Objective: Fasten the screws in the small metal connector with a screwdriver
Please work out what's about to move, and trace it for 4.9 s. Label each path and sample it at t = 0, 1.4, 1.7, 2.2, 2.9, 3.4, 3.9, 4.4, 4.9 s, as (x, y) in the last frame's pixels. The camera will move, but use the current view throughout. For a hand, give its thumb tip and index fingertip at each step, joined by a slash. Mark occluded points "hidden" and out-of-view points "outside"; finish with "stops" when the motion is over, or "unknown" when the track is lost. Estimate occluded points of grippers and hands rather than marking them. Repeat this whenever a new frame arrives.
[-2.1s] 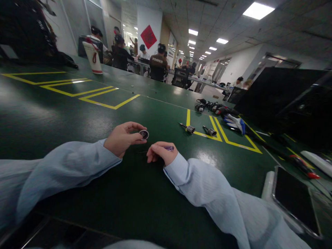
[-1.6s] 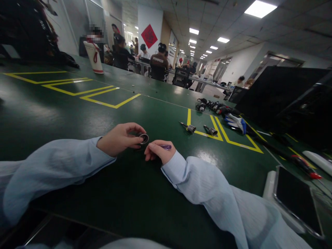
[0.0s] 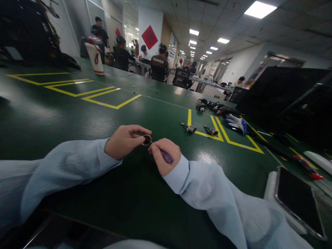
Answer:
purple-handled screwdriver: (162, 153) (165, 153) (165, 153) (164, 153) (163, 155) (163, 156) (163, 157) (163, 156) (181, 138)
small metal connector: (147, 140) (148, 141) (147, 140) (148, 141) (147, 141) (147, 142) (146, 141) (146, 140) (150, 120)
right hand: (155, 147)/(149, 155) (157, 147)/(150, 155) (157, 148)/(151, 155) (156, 148)/(151, 154) (155, 150)/(150, 157) (155, 151)/(150, 158) (154, 152)/(149, 159) (155, 151)/(149, 157) (171, 132)/(168, 137)

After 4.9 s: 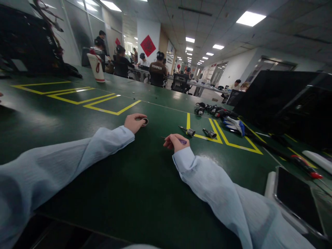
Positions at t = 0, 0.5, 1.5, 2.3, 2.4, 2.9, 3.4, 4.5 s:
purple-handled screwdriver: (179, 141) (182, 132) (179, 147) (178, 149) (178, 147) (175, 136) (176, 135) (177, 133)
small metal connector: (150, 124) (153, 113) (161, 141) (161, 143) (162, 141) (164, 134) (165, 132) (164, 128)
right hand: (170, 135)/(167, 140) (179, 129)/(177, 132) (170, 143)/(171, 149) (170, 144)/(169, 150) (170, 143)/(169, 148) (176, 132)/(175, 137) (176, 131)/(175, 135) (175, 129)/(174, 134)

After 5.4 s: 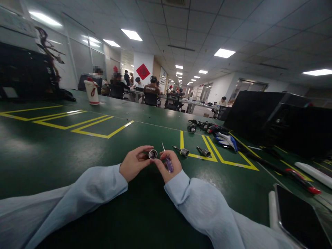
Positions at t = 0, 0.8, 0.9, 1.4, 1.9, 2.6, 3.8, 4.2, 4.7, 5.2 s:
purple-handled screwdriver: (168, 160) (197, 146) (198, 145) (196, 149) (195, 150) (173, 166) (173, 175) (170, 177) (165, 183) (167, 184)
small metal connector: (153, 154) (193, 148) (194, 147) (190, 148) (190, 149) (191, 158) stops
small metal connector: (183, 151) (186, 152) (186, 151) (154, 168) (156, 178) (143, 166) (144, 164) (149, 168) stops
left hand: (154, 162)/(154, 149) (187, 157)/(190, 148) (187, 157)/(189, 150) (158, 174)/(164, 163) (161, 186)/(166, 177) (164, 210)/(158, 195) (152, 178)/(153, 165) (152, 179)/(154, 165) (153, 175)/(153, 166) (152, 175)/(153, 167)
right hand: (157, 161)/(161, 159) (194, 146)/(195, 145) (194, 148)/(195, 146) (192, 152)/(192, 149) (192, 152)/(192, 149) (166, 163)/(167, 166) (168, 165)/(169, 177) (163, 173)/(162, 179) (155, 182)/(155, 188) (157, 180)/(157, 188)

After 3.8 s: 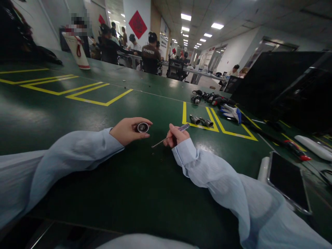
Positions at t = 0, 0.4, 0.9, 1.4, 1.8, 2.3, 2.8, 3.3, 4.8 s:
purple-handled screwdriver: (174, 133) (171, 135) (165, 141) (167, 141) (173, 137) (173, 136) (169, 136) (173, 133) (166, 140)
left hand: (151, 137)/(152, 126) (151, 138)/(153, 126) (151, 134)/(152, 127) (151, 134)/(152, 128) (150, 132)/(150, 127) (150, 133)/(151, 128) (150, 132)/(151, 127) stops
right hand: (169, 123)/(170, 136) (163, 130)/(162, 137) (154, 139)/(155, 145) (157, 137)/(156, 145) (164, 127)/(171, 140) (163, 129)/(172, 141) (156, 136)/(166, 146) (164, 127)/(163, 137) (154, 137)/(156, 146)

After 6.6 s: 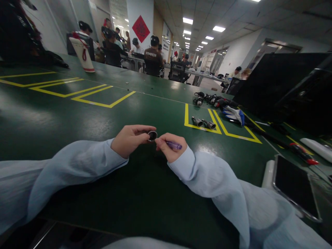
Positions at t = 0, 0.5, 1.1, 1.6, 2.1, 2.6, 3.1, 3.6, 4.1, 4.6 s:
purple-handled screwdriver: (169, 144) (173, 134) (175, 136) (165, 149) (170, 148) (174, 137) (176, 137) (168, 150) (166, 152) (170, 149)
right hand: (157, 139)/(157, 147) (168, 125)/(168, 135) (166, 129)/(165, 139) (152, 148)/(154, 155) (156, 146)/(157, 154) (160, 134)/(161, 144) (163, 133)/(163, 142) (155, 148)/(156, 154) (154, 150)/(154, 155) (164, 149)/(163, 151)

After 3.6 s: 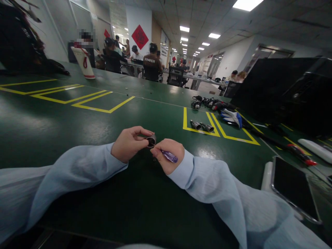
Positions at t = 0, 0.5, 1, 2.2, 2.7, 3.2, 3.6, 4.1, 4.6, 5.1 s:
purple-handled screwdriver: (164, 154) (163, 155) (167, 152) (168, 148) (167, 147) (163, 152) (162, 149) (164, 149) (163, 150) (165, 148)
right hand: (152, 152)/(153, 158) (151, 153)/(152, 158) (161, 152)/(160, 154) (160, 149)/(161, 150) (158, 149)/(159, 151) (156, 151)/(154, 153) (158, 152)/(155, 152) (159, 151)/(156, 152) stops

